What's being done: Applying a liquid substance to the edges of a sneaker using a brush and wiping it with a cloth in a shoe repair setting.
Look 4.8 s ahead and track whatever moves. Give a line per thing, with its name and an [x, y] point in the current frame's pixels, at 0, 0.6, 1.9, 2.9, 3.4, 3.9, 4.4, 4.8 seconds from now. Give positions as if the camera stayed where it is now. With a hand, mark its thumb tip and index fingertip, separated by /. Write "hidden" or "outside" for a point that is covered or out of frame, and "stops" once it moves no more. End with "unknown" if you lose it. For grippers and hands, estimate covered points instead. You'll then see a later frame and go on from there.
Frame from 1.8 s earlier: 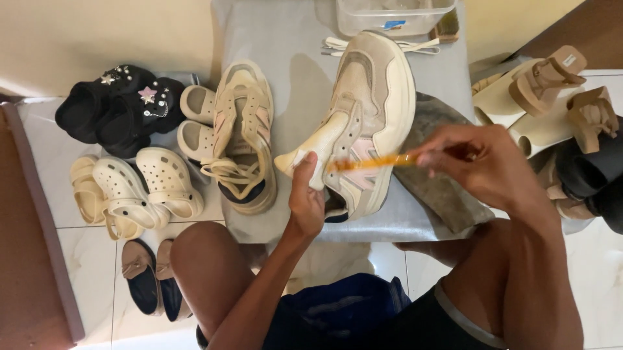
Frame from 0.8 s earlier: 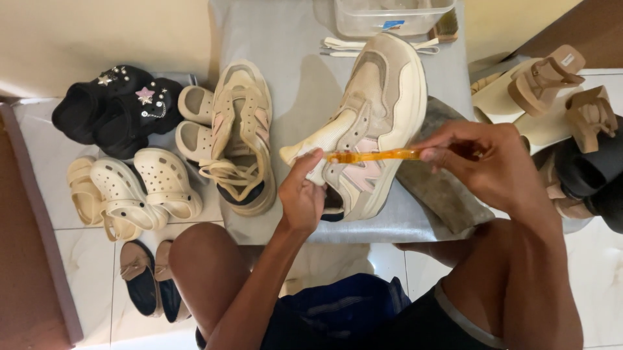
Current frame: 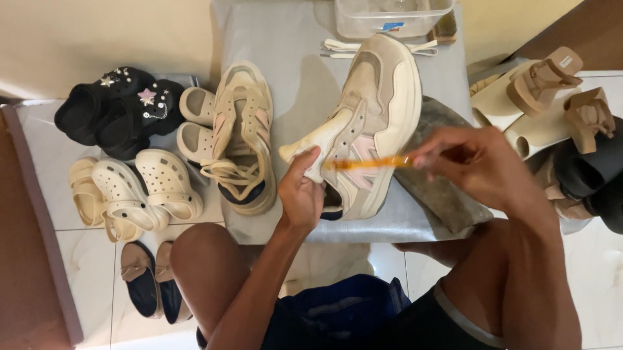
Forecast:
beige and pink sneaker without laces: [370, 128] [368, 129] [372, 130] [372, 133] [372, 132] [381, 135] [370, 135] [365, 138]
orange toothbrush: [389, 161] [397, 161] [418, 128] [411, 152] [400, 173] [402, 172] [506, 36] [426, 2]
left hand: [310, 157]/[320, 149] [310, 154]/[322, 147] [322, 178]/[323, 159] [339, 189]/[338, 174] [311, 159]/[338, 143] [314, 158]/[344, 143] [319, 150]/[338, 132] [313, 153]/[332, 135]
right hand: [420, 166]/[411, 165] [436, 168]/[423, 166] [452, 134]/[448, 130] [449, 159]/[442, 158] [435, 183]/[421, 174] [429, 180]/[418, 171] [502, 68]/[525, 51] [443, 10]/[439, 4]

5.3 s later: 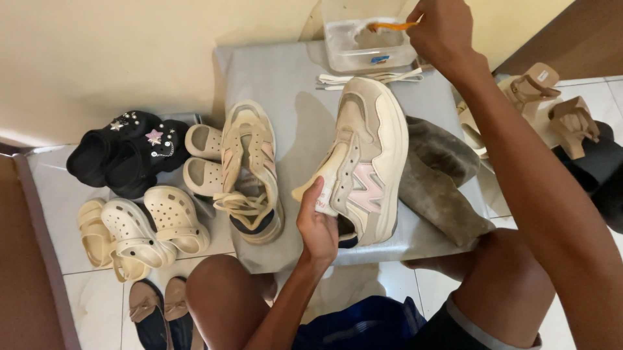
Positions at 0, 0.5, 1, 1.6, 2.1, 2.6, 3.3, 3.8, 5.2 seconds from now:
beige and pink sneaker without laces: [364, 163] [366, 164] [378, 167] [380, 164] [379, 164] [376, 162] [365, 155] [367, 154] [370, 156]
orange toothbrush: [399, 26] [429, 55] [431, 59] [430, 60] [430, 60] [454, 48] [388, 160] [383, 167] [390, 172]
left hand: [319, 181]/[335, 162] [318, 175]/[338, 160] [331, 188]/[346, 180] [330, 179]/[345, 173] [329, 175]/[344, 167] [329, 168]/[349, 156] [315, 155]/[340, 143] stops
right hand: [423, 32]/[410, 24] [435, 65]/[437, 56] [440, 68]/[440, 60] [441, 72]/[442, 63] [440, 72]/[439, 64] [461, 58]/[462, 54] [406, 158]/[402, 156] [406, 160]/[400, 162] [414, 165]/[411, 167]

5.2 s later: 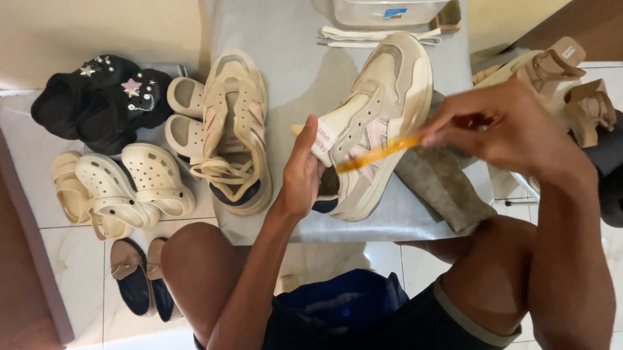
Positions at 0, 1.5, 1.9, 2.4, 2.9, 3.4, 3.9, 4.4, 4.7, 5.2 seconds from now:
orange toothbrush: [395, 148] [398, 144] [400, 132] [398, 153] [401, 170] [405, 153] [407, 138] [401, 160] [398, 150] [400, 154]
left hand: [310, 122]/[345, 109] [306, 123]/[341, 108] [302, 123]/[343, 109] [301, 122]/[341, 107] stops
right hand: [425, 142]/[421, 144] [431, 138]/[423, 143] [423, 135]/[418, 134] [423, 151]/[412, 149] [428, 166]/[417, 167] [433, 154]/[423, 151] [431, 134]/[425, 133] [426, 157]/[415, 151] [421, 147]/[410, 143] [424, 153]/[413, 147]

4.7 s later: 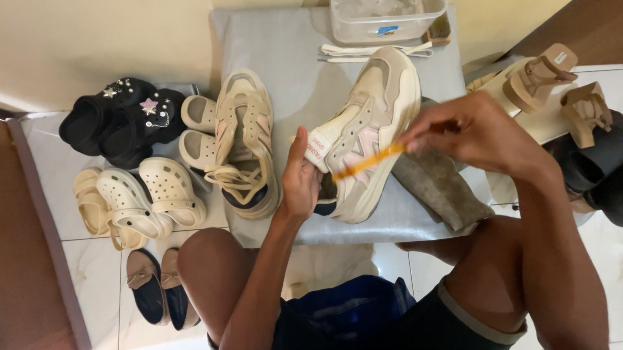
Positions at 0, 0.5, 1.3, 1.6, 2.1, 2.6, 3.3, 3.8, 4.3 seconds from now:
orange toothbrush: [389, 152] [392, 155] [400, 144] [402, 142] [404, 129] [406, 142] [403, 139] [398, 140] [391, 146]
right hand: [410, 148]/[399, 145] [412, 153]/[402, 148] [423, 146]/[418, 144] [425, 143]/[420, 142] [427, 124]/[433, 129] [429, 138]/[424, 141] [427, 137]/[423, 140] [423, 139]/[418, 141] [413, 142]/[411, 143]

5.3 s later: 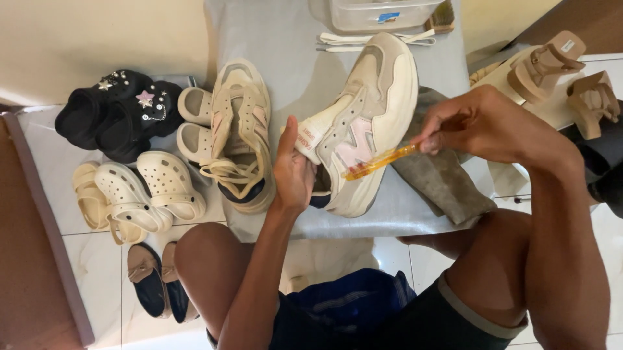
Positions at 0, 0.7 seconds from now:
orange toothbrush: [397, 155] [403, 129]
right hand: [422, 146]/[416, 149] [424, 125]/[421, 121]

